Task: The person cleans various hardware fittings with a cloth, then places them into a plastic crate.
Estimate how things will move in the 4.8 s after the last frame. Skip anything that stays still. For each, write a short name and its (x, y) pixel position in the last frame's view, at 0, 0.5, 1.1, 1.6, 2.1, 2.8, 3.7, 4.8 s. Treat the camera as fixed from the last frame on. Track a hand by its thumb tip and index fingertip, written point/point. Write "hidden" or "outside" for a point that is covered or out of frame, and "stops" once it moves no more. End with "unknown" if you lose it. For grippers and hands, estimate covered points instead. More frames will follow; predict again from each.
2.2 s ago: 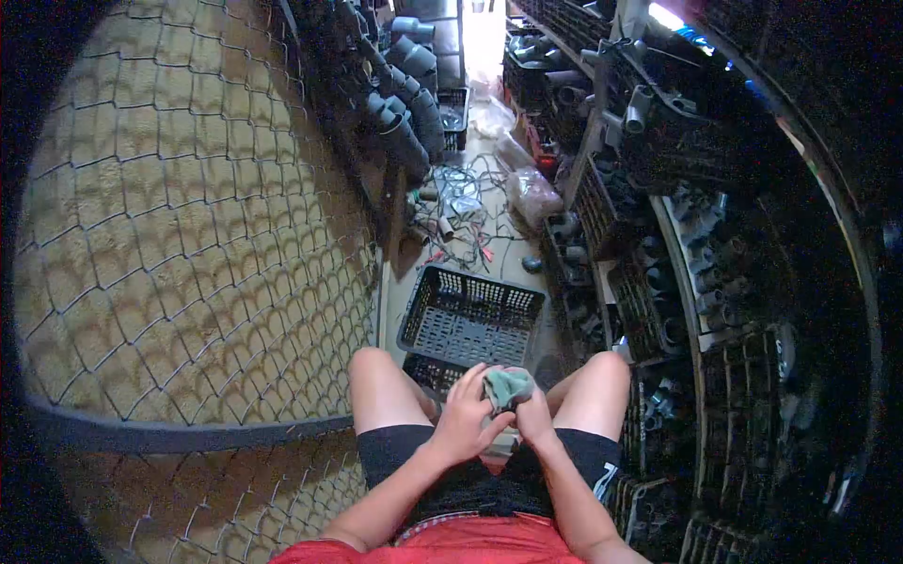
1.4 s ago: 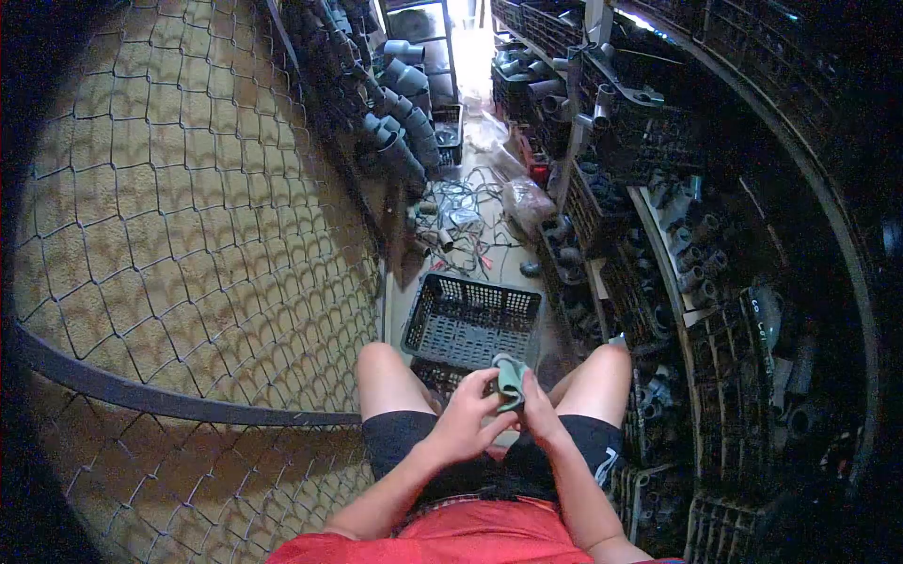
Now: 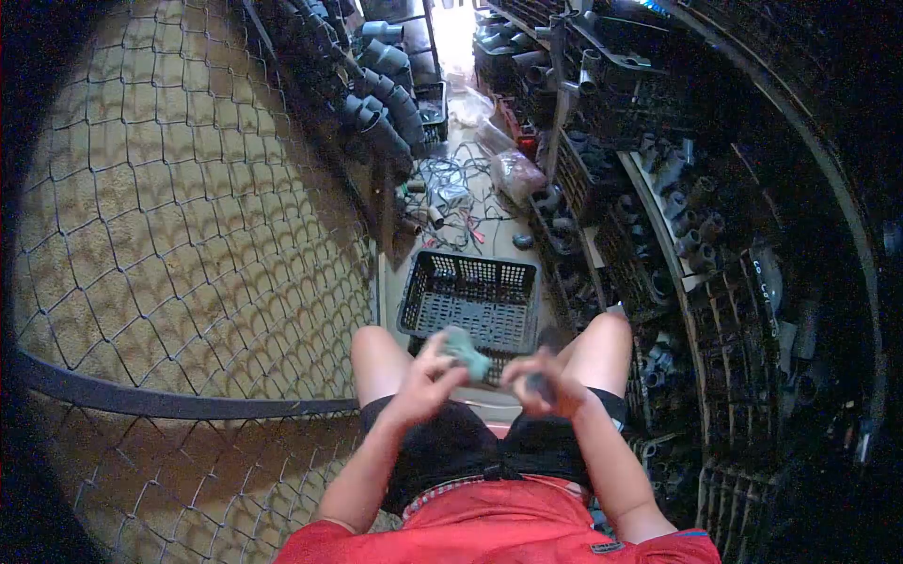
green cloth: (464, 354) (475, 333) (464, 331) (463, 348) (469, 334) (471, 330) (405, 254) (444, 263)
gray PVC pipe fitting: (538, 382) (520, 333) (503, 342) (661, 132) (748, 190) (737, 198) hidden hidden
left hand: (467, 378)/(472, 375) (485, 368)/(488, 350) (478, 357)/(481, 358) (459, 337)/(469, 344) (466, 327)/(469, 342) (470, 325)/(475, 338) (403, 250)/(410, 258) (448, 272)/(444, 278)
right hand: (537, 352)/(512, 375) (526, 334)/(525, 321) (497, 353)/(496, 343) (653, 148)/(673, 118) (745, 207)/(746, 195) (734, 217)/(739, 192) (472, 288)/(474, 282) (484, 301)/(487, 297)

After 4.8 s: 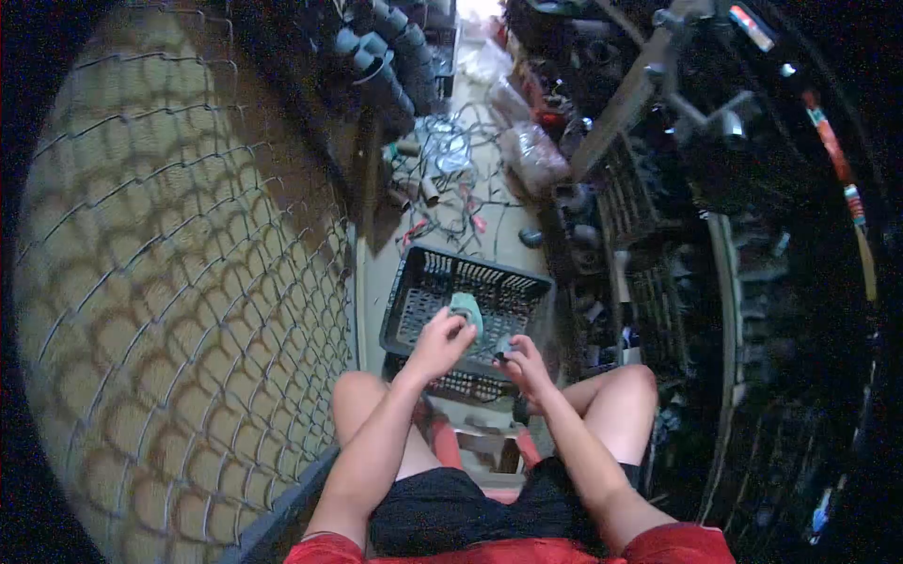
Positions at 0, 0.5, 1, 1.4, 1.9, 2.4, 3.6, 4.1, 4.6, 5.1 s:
green cloth: (466, 312) (491, 460) (507, 486) (535, 488) (566, 500) (554, 528) (547, 531) (487, 452) (486, 436) (492, 439)
gray PVC pipe fitting: (504, 348) (542, 467) (561, 483) (570, 488) (570, 505) (559, 537) (569, 541) (821, 335) (795, 335) (790, 337)
left hand: (472, 331)/(463, 331) (481, 473)/(485, 454) (493, 482)/(490, 466) (520, 499)/(513, 481) (556, 539)/(560, 513) (551, 548)/(543, 497) (549, 535)/(555, 521) (485, 433)/(485, 434) (483, 416)/(480, 418) (492, 419)/(486, 422)
right hand: (506, 354)/(508, 345) (549, 471)/(547, 437) (570, 487)/(567, 463) (585, 488)/(577, 468) (571, 515)/(575, 484) (557, 538)/(566, 531) (570, 547)/(579, 534) (823, 346)/(826, 319) (801, 348)/(804, 326) (795, 354)/(794, 329)

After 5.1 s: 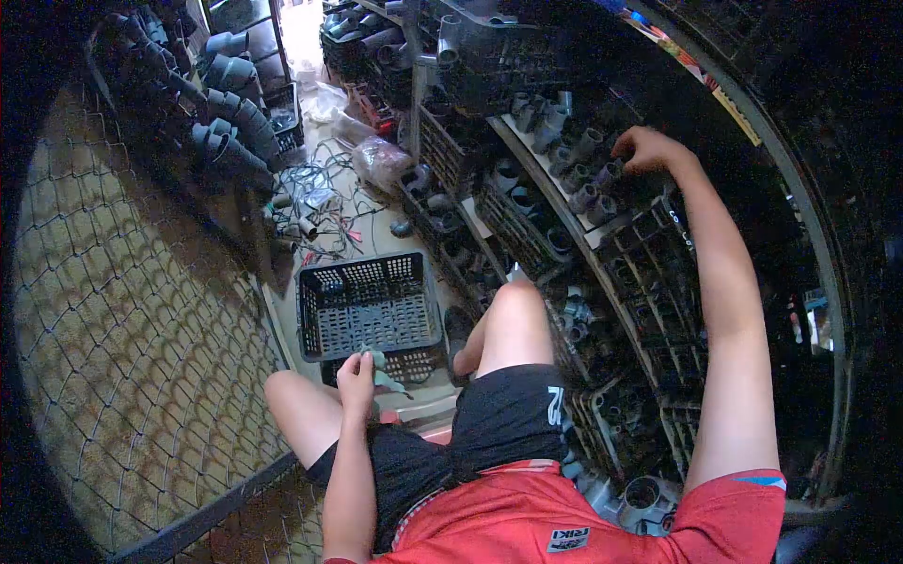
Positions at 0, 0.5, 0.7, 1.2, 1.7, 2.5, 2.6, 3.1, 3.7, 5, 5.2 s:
green cloth: (381, 372) (299, 318) (278, 300) (282, 291) (297, 280) (316, 269) (345, 276) (393, 388) (414, 418) (408, 424) (418, 442)
gray PVC pipe fitting: hidden hidden hidden hidden hidden (353, 291) (361, 287) (414, 381) (434, 406) (423, 409) (416, 419)
left hand: (369, 353)/(371, 361) (307, 318)/(294, 305) (283, 297)/(277, 295) (277, 292)/(274, 295) (295, 288)/(291, 289) (324, 286)/(322, 279) (347, 294)/(344, 282) (407, 400)/(412, 378) (423, 429)/(424, 416) (419, 436)/(407, 416) (414, 435)/(402, 418)
right hand: (629, 174)/(619, 157) (530, 126)/(510, 103) (373, 258)/(365, 244) (337, 295)/(334, 292) (354, 312)/(350, 306) (349, 291)/(349, 288) (362, 284)/(358, 287) (413, 391)/(402, 386) (432, 418)/(419, 409) (412, 418)/(415, 401) (403, 435)/(422, 409)

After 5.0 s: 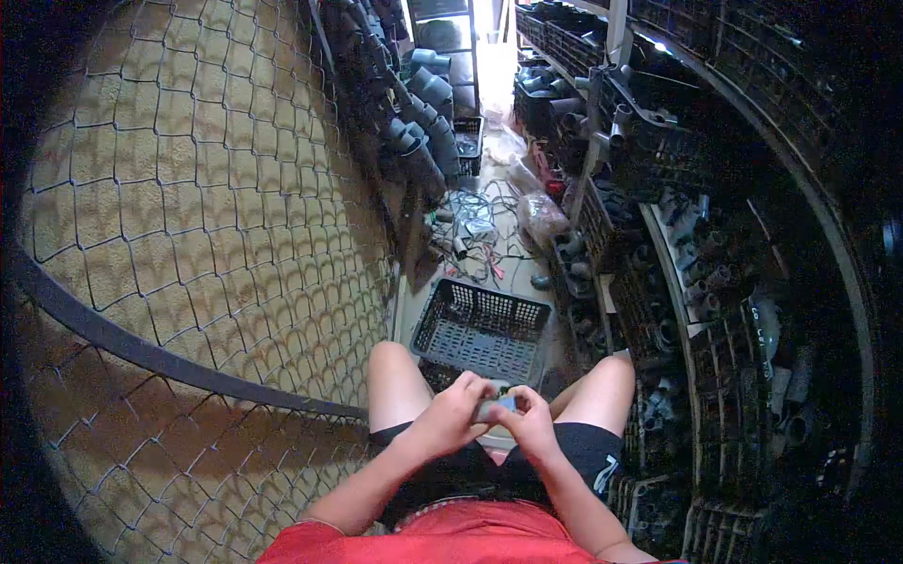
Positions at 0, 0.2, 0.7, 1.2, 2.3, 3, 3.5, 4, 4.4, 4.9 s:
green cloth: (488, 406) (483, 433) (447, 491) (495, 428) (517, 394) (452, 332) (458, 323) stops
gray PVC pipe fitting: (505, 403) (494, 411) (492, 444) (512, 381) hidden (564, 318) (726, 181) (724, 210) stops
left hand: (490, 421)/(492, 399) (483, 426)/(482, 408) (508, 463)/(498, 461) (495, 398)/(494, 394) (526, 429)/(514, 411) (459, 341)/(461, 333) (459, 322)/(457, 323) (458, 318)/(459, 320) (457, 318)/(460, 320) (451, 318)/(452, 321)
right hand: (492, 408)/(500, 398) (479, 413)/(503, 404) (489, 443)/(496, 433) (521, 381)/(520, 370) (525, 384)/(519, 390) (570, 304)/(558, 307) (718, 192)/(724, 167) (719, 220)/(726, 201) stops

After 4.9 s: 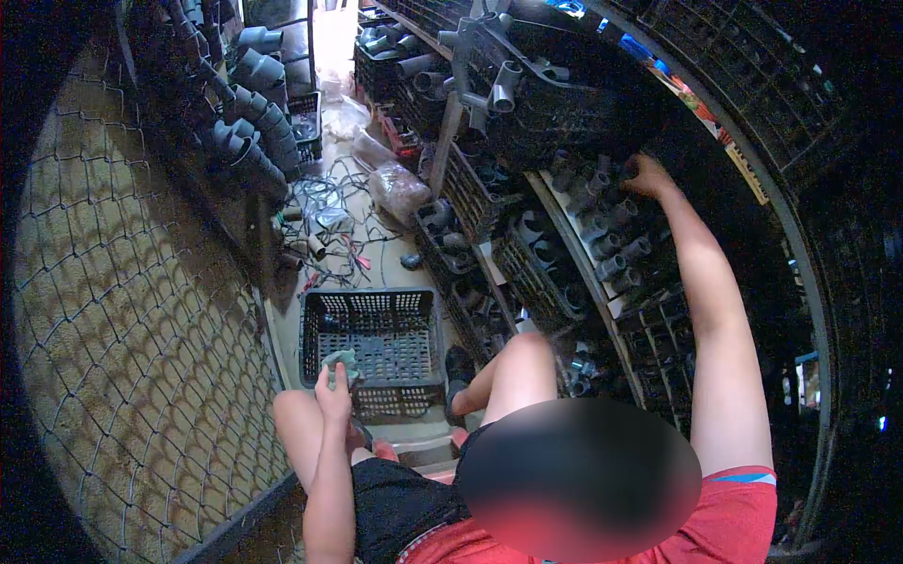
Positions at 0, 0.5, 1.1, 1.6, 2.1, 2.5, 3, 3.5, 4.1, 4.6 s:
green cloth: (340, 367) (341, 365) (340, 366) (340, 364) (332, 354) (328, 336) (333, 319) (385, 332) (416, 409) (440, 457)
gray PVC pipe fitting: hidden hidden hidden hidden hidden hidden (321, 322) (351, 345) (435, 403) hidden
left hand: (339, 363)/(339, 362) (340, 361)/(340, 362) (339, 362)/(338, 361) (340, 362)/(340, 361) (330, 351)/(331, 347) (333, 338)/(329, 334) (337, 325)/(334, 321) (384, 338)/(379, 336) (421, 429)/(420, 411) (447, 475)/(448, 456)
right hand: (622, 187)/(629, 164) (619, 186)/(626, 161) (622, 183)/(631, 160) (625, 185)/(633, 158) (630, 152)/(641, 126) (483, 264)/(477, 252) (407, 355)/(404, 345) (413, 332)/(414, 325) (435, 389)/(427, 412) (439, 439)/(439, 450)

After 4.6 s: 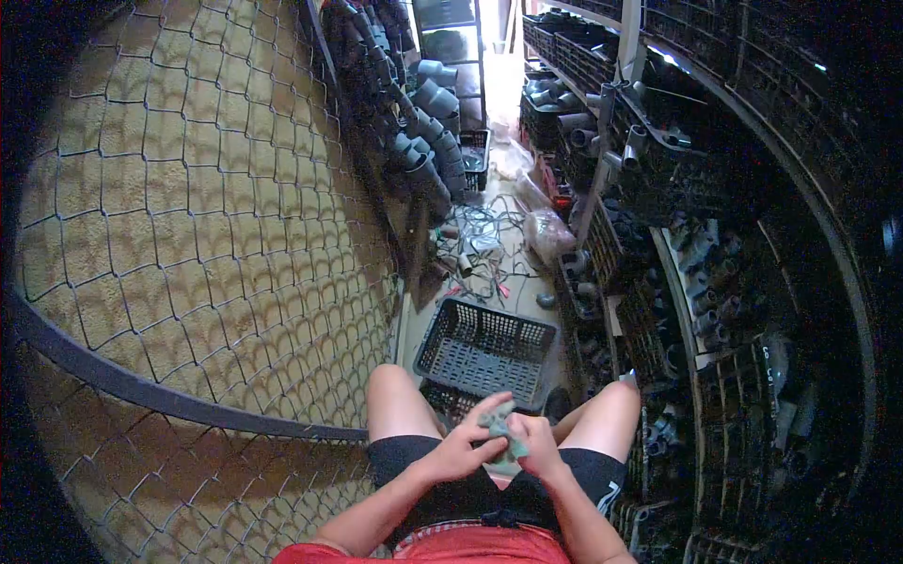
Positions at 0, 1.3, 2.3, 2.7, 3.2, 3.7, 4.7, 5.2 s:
green cloth: (505, 431) (505, 423) (503, 444) (493, 444) (439, 329) (449, 321) (537, 363) (612, 389)
gray PVC pipe fitting: hidden (528, 419) (522, 432) (515, 426) (533, 364) hidden hidden hidden
left hand: (504, 444)/(512, 429) (508, 444)/(509, 416) (508, 458)/(498, 450) (494, 434)/(501, 445) (439, 318)/(446, 335) (443, 312)/(451, 327) (537, 374)/(542, 345) (692, 259)/(690, 228)
right hand: (512, 417)/(507, 432) (528, 435)/(531, 408) (511, 436)/(515, 427) (513, 432)/(510, 418) (532, 369)/(541, 360) (523, 385)/(524, 382) (543, 358)/(538, 348) (632, 371)/(622, 373)

